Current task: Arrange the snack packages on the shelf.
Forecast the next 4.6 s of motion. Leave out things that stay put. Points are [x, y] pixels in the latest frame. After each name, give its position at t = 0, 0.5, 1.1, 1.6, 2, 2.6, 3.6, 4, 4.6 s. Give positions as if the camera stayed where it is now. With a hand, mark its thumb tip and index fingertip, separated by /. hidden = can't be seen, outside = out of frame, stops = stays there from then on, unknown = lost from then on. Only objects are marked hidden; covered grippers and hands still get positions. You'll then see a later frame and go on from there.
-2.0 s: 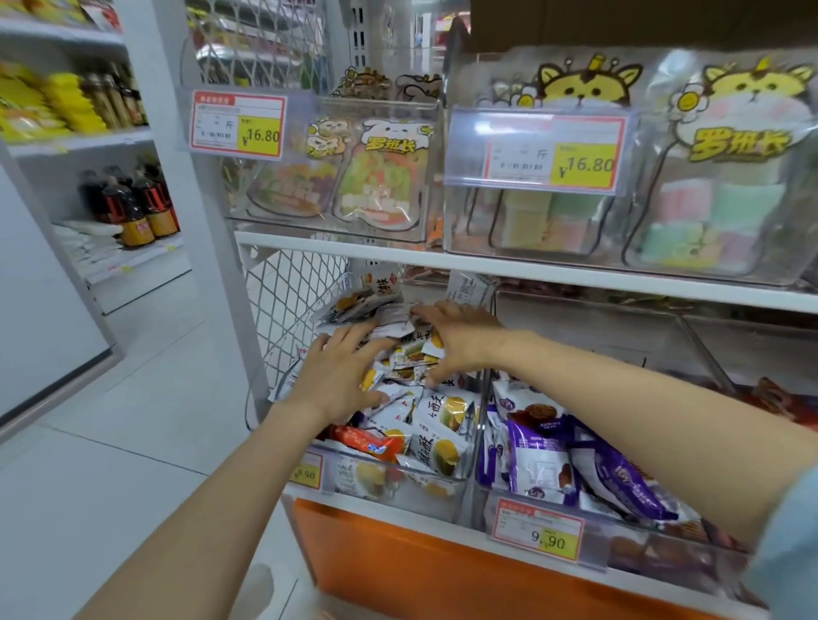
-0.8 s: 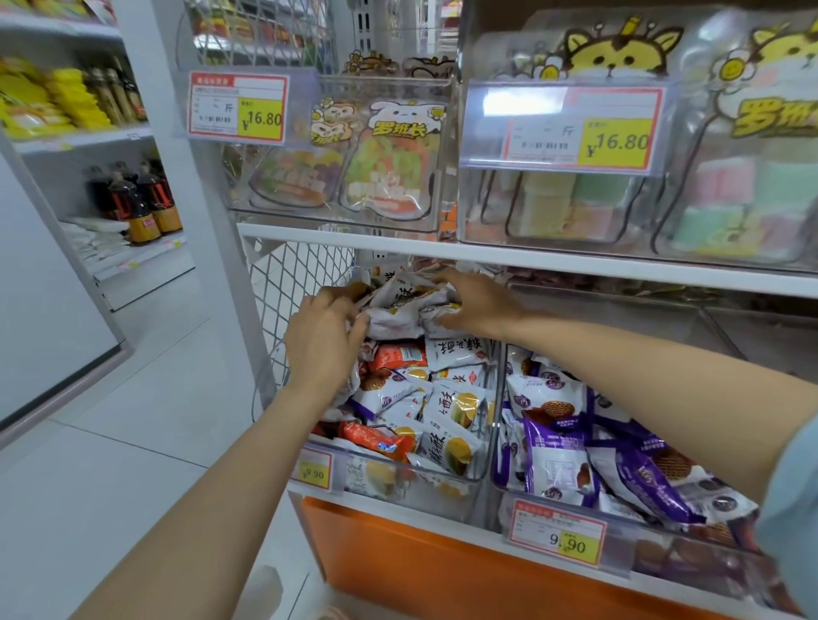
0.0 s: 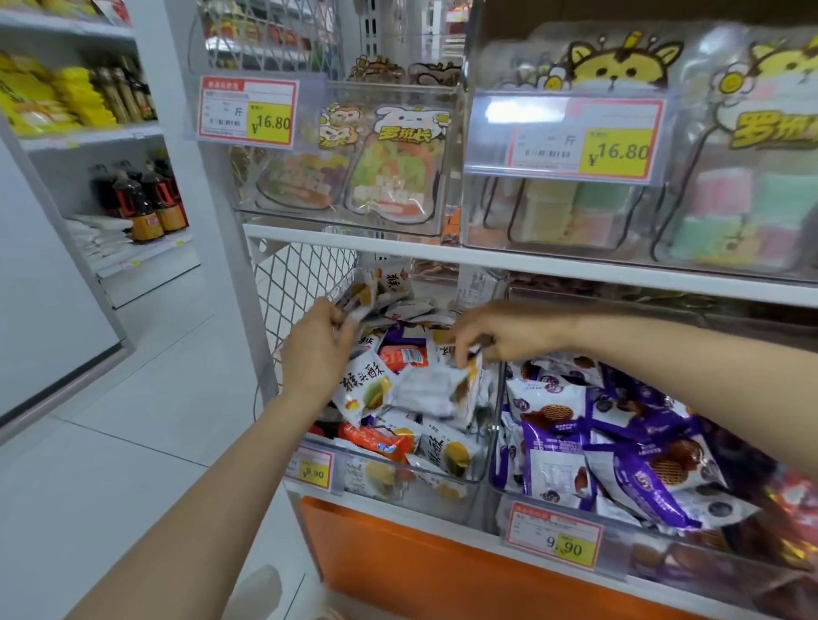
red cookie packet: [403, 357] [403, 357] [391, 354] [425, 330] [480, 315] [586, 331] outside outside hidden
purple and white snack packet: [404, 336] [404, 336] [398, 341] [401, 330] [439, 295] [527, 312] [607, 363] stops
purple and white snack packet: hidden hidden hidden [398, 367] [386, 369] [418, 333] [619, 414] [617, 411] hidden
bunch of white and yellow snack packets: [437, 386] [429, 422] stops
left hand: [353, 312]/[339, 320] [393, 374]/[385, 328] [378, 376]/[376, 323] [377, 377]/[372, 317] [402, 386]/[392, 353] [442, 352]/[408, 316] [630, 411]/[612, 380] [598, 377]/[586, 344] [358, 410]/[335, 382]
right hand: [480, 356]/[453, 362] [410, 351]/[399, 339] [398, 358]/[382, 336] [435, 350]/[420, 325] [475, 332]/[471, 298] [576, 349]/[582, 307] outside outside [496, 399]/[475, 377]

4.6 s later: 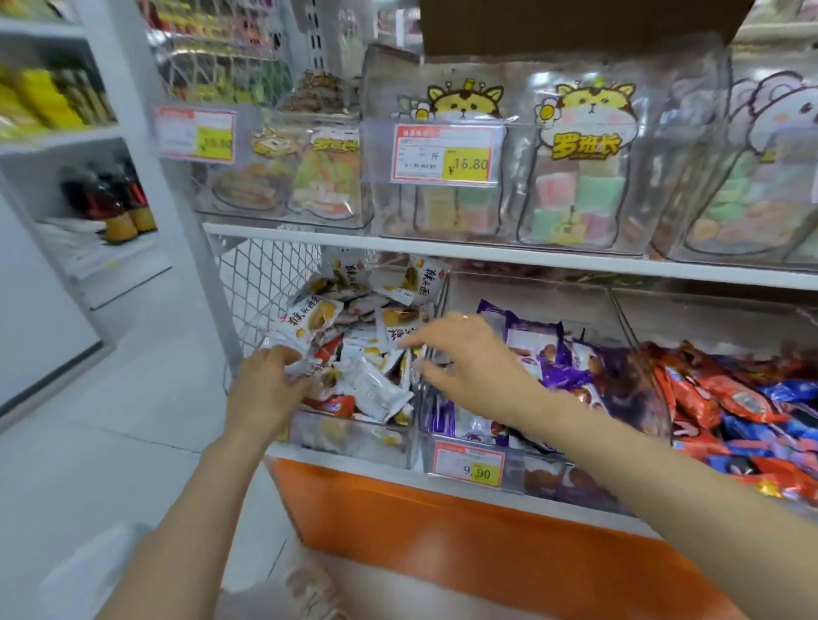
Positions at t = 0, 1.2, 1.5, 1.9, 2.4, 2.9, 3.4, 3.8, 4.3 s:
white and yellow snack packet: hidden [315, 331] [334, 319] [367, 280] hidden hidden hidden hidden hidden
white and yellow snack packet: [308, 318] [308, 318] [308, 318] [308, 318] [299, 318] [378, 269] hidden hidden hidden
left hand: [312, 379]/[293, 358] [304, 330]/[307, 322] [316, 315]/[320, 312] [287, 327]/[289, 316] [285, 339]/[276, 314] [290, 343]/[283, 320] [292, 355]/[288, 325] [277, 355]/[276, 326] [262, 347]/[270, 326]
right hand: [412, 358]/[398, 342] [421, 295]/[396, 281] [349, 323]/[343, 305] [368, 292]/[371, 277] [320, 344]/[284, 313] [393, 258]/[398, 259] [350, 326]/[321, 319] [325, 330]/[310, 313] [348, 303]/[335, 298]

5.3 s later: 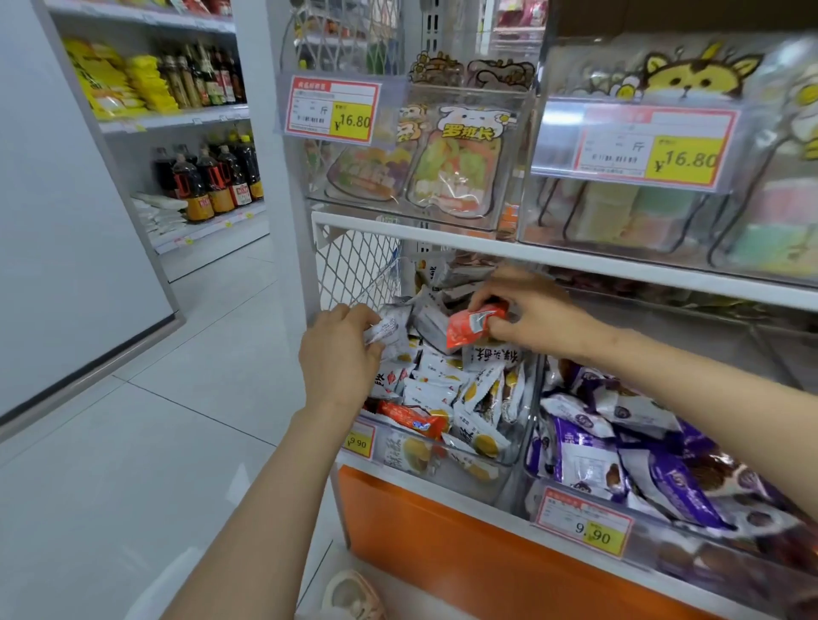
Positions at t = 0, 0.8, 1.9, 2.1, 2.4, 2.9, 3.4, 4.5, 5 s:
red cookie packet: [476, 326] [557, 365] [645, 393] [655, 391] [700, 407] outside outside hidden hidden
red cookie packet: [412, 419] [412, 419] [416, 419] [418, 388] [536, 373] [767, 381] outside hidden hidden
white and yellow snack packet: hidden hidden hidden hidden hidden hidden hidden [385, 390] [366, 380]
left hand: [375, 335]/[372, 315] [413, 373]/[434, 367] [396, 396]/[405, 394] [399, 362]/[402, 364] [506, 365]/[508, 370] [747, 361]/[756, 370] outside [337, 361]/[341, 354] [341, 351]/[345, 346]
right hand: [484, 321]/[470, 307] [562, 368]/[550, 334] [642, 392]/[636, 366] [650, 393]/[646, 369] [677, 404]/[678, 375] outside outside [418, 409]/[397, 379] [360, 391]/[378, 387]

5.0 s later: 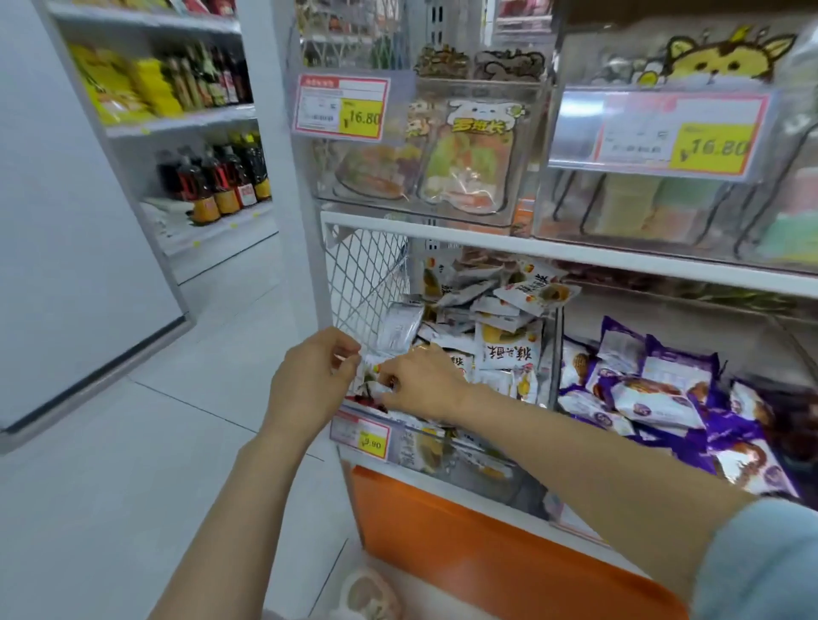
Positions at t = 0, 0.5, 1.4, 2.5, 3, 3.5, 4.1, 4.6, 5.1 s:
red cookie packet: hidden hidden [383, 399] [325, 341] [328, 342] [342, 341] [379, 348] [340, 332] [330, 331]
white and yellow snack packet: [377, 380] [453, 336] hidden hidden hidden hidden hidden hidden hidden
white and yellow snack packet: [400, 326] [400, 326] [400, 326] [400, 326] [400, 326] [400, 326] [400, 326] [402, 330] [399, 307]
left hand: [352, 351]/[356, 346] [354, 347]/[358, 343] [332, 356]/[341, 352] [327, 347]/[312, 334] [328, 346]/[320, 331] [342, 346]/[334, 328] [375, 354]/[370, 334] [342, 334]/[326, 325] [330, 330]/[313, 323]
right hand: [371, 391]/[389, 387] [463, 335]/[467, 333] [344, 387]/[354, 404] [358, 407]/[371, 408] [368, 395]/[376, 397] [399, 354]/[396, 349] [510, 348]/[493, 350] [408, 337]/[400, 301] [401, 315]/[397, 301]

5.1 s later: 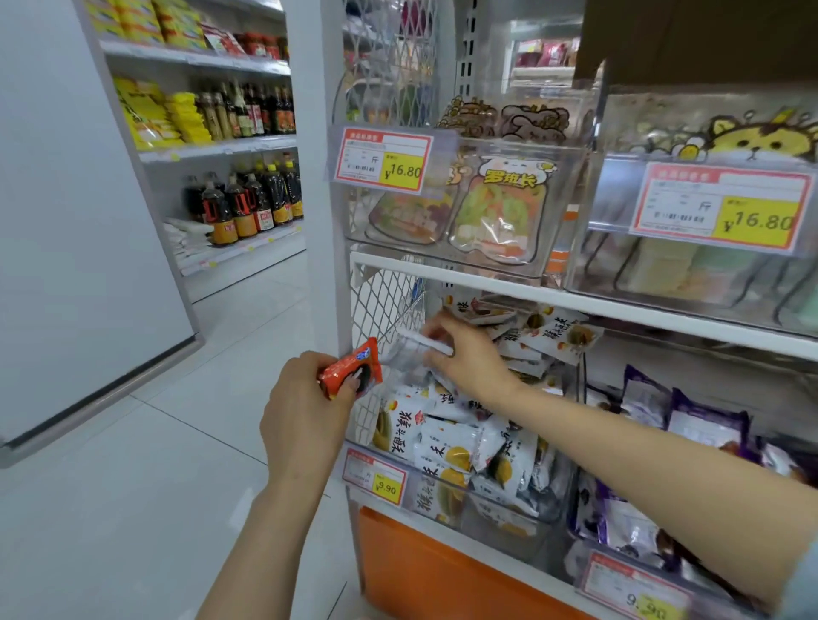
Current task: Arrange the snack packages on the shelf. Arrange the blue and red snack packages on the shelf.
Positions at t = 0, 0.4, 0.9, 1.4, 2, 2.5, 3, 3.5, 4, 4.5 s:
red cookie packet: [351, 369] [361, 372] [386, 366] [414, 368] [400, 359] [410, 357] [394, 343] [398, 344] [404, 345] [406, 342]
white and yellow snack packet: [419, 346] [437, 376] [431, 404] hidden hidden hidden hidden hidden hidden hidden
white and yellow snack packet: hidden hidden hidden hidden [510, 337] [503, 319] [480, 374] [499, 412] [503, 406] [503, 406]
left hand: [352, 369]/[335, 360] [363, 372]/[349, 359] [385, 370]/[371, 352] [409, 375]/[402, 357] [392, 362]/[384, 344] [403, 363]/[396, 345] [390, 349]/[380, 331] [395, 353]/[383, 332] [400, 353]/[390, 333] [401, 350]/[393, 329]
right hand: [421, 355]/[418, 340] [457, 373]/[440, 359] [478, 441]/[431, 422] [483, 356]/[468, 309] [506, 361]/[496, 316] [515, 333]/[503, 288] [484, 402]/[451, 371] [495, 404]/[472, 388] [485, 368]/[467, 333] [497, 337]/[495, 327]

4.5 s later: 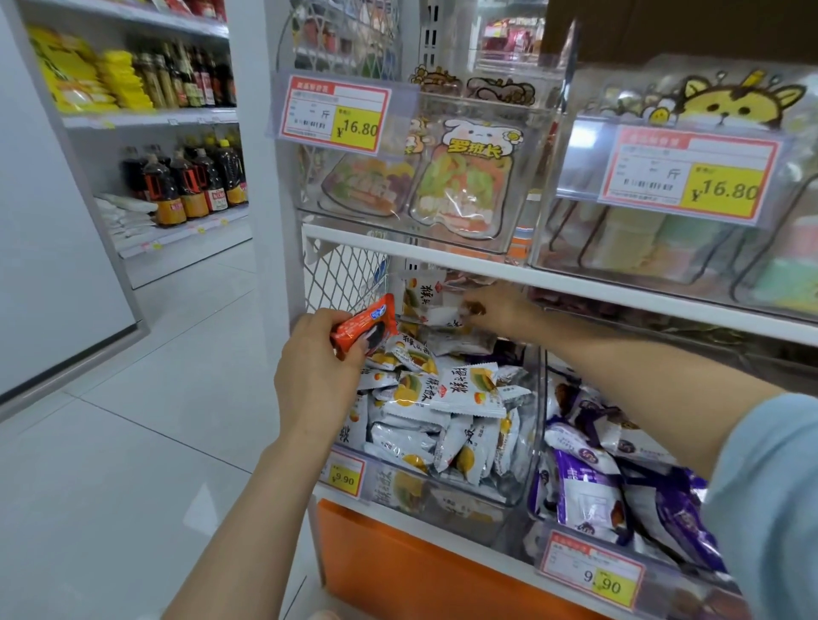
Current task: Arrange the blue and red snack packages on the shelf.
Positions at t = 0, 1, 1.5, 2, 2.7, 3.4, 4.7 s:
red cookie packet: [366, 325] [380, 329] [401, 318] [469, 336] [582, 358] outside hidden
purple and white snack packet: hidden [493, 357] [506, 340] [523, 317] [651, 357] [681, 407] [678, 399]
left hand: [360, 333]/[351, 311] [379, 337]/[367, 315] [394, 310]/[372, 307] [462, 317]/[440, 320] [581, 351]/[561, 339] [671, 378]/[671, 364] [467, 393]/[471, 358]
right hand: [461, 321]/[459, 310] [495, 353]/[476, 323] unknown

